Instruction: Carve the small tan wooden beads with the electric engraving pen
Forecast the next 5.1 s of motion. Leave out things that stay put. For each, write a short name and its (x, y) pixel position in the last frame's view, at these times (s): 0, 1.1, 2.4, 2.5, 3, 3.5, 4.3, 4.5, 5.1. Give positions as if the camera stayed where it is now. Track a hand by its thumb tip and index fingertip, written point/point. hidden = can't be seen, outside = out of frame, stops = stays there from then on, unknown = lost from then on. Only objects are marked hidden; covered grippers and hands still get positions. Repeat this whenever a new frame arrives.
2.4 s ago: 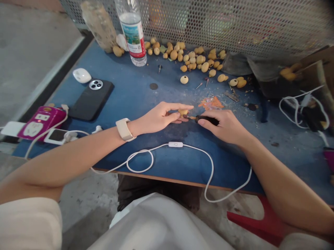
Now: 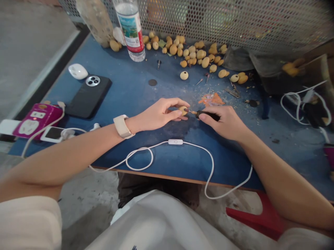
small tan wooden bead: (183, 110) (183, 110) (183, 110) (183, 110) (183, 110) (182, 111) (182, 112) (183, 113) (229, 157)
right hand: (194, 114)/(200, 123) (194, 115)/(199, 123) (193, 117)/(195, 123) (193, 118)/(196, 123) (192, 118)/(197, 123) (192, 118)/(197, 124) (193, 114)/(201, 123) (193, 113)/(201, 122) (196, 111)/(199, 116)

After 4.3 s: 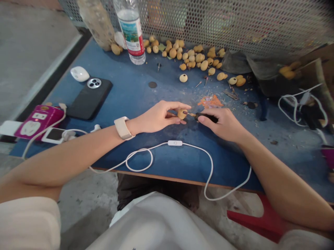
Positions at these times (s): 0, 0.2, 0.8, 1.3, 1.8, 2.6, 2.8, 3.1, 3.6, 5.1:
black electric engraving pen: (207, 117) (207, 116) (208, 112) (215, 103) (218, 100) (212, 105) (207, 113) (205, 113) (207, 112) (223, 108)
small tan wooden bead: (182, 114) (183, 114) (229, 158) (229, 158) (205, 134) (171, 100) (176, 106) stops
left hand: (188, 123)/(192, 111) (187, 123)/(192, 111) (185, 119)/(187, 112) (184, 127)/(191, 129) (244, 175)/(239, 180) (172, 106)/(178, 101) (180, 113)/(177, 102) (183, 116)/(176, 106) stops
right hand: (193, 115)/(201, 124) (193, 114)/(201, 124) (195, 113)/(199, 117) (202, 103)/(205, 109) (210, 99)/(206, 107) (200, 106)/(199, 105) (196, 115)/(195, 111) (196, 114)/(196, 110) (198, 110)/(200, 107) unknown

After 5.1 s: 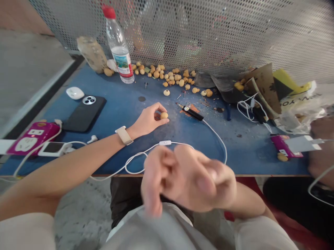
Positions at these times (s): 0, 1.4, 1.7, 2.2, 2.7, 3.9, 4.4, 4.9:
black electric engraving pen: (193, 113) (193, 113) (193, 113) (193, 113) (193, 113) (193, 113) (187, 110) (186, 108)

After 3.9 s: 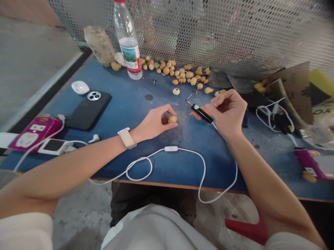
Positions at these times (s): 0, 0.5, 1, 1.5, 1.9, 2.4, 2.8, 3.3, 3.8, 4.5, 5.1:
black electric engraving pen: (202, 113) (201, 113) (199, 111) (200, 109) (197, 115) (192, 119) stops
left hand: (176, 125)/(172, 119) (177, 125)/(172, 119) (177, 125)/(172, 118) (178, 123)/(176, 118) (176, 119)/(171, 111) (177, 120)/(178, 112) (175, 120)/(173, 114) stops
right hand: (198, 104)/(216, 107) (198, 105)/(207, 104) (196, 109)/(203, 105) (194, 110)/(196, 108) (188, 116)/(191, 111) (186, 117)/(185, 120) stops

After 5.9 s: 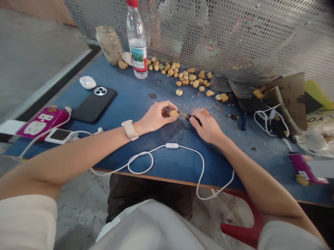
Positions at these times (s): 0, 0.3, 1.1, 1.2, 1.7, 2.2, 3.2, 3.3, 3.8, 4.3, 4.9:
black electric engraving pen: (194, 119) (197, 117) (196, 120) (196, 121) (196, 121) (195, 120) (193, 124) stops
left hand: (177, 119)/(175, 113) (175, 114)/(171, 110) (180, 142)/(170, 140) (179, 147)/(167, 145) (179, 147)/(160, 134) (177, 131)/(170, 122) (168, 115)/(167, 115) (167, 115)/(167, 115) (174, 120)/(174, 121) (175, 125)/(175, 126) (176, 130)/(180, 128)
right hand: (187, 117)/(186, 121) (189, 115)/(188, 116) (186, 119)/(187, 120) (186, 119)/(187, 120) (186, 119)/(187, 120) (186, 120)/(187, 120) (183, 125)/(185, 122) (183, 125)/(185, 122) (181, 126)/(183, 124) (180, 128)/(181, 124) (180, 129)/(181, 119)

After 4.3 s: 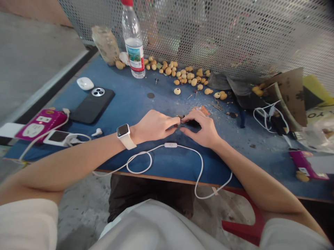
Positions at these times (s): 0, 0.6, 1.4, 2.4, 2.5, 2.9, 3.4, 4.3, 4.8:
black electric engraving pen: (192, 123) (193, 123) (193, 123) (193, 123) (193, 123) (193, 123) (186, 117) (192, 119) (192, 120)
left hand: (174, 125)/(174, 125) (175, 129)/(179, 127) (173, 126)/(174, 121) (174, 125)/(176, 120) (174, 125)/(176, 120) (173, 116)/(176, 109) (170, 110)/(173, 114) (172, 113)/(173, 114) (172, 114)/(174, 116)
right hand: (179, 127)/(180, 123) (179, 128)/(180, 118) (221, 102)/(220, 102) (215, 98)/(216, 97) (215, 98)/(217, 96) (193, 105)/(192, 107) (180, 117)/(182, 117) (183, 122)/(188, 119) (183, 124)/(187, 121)

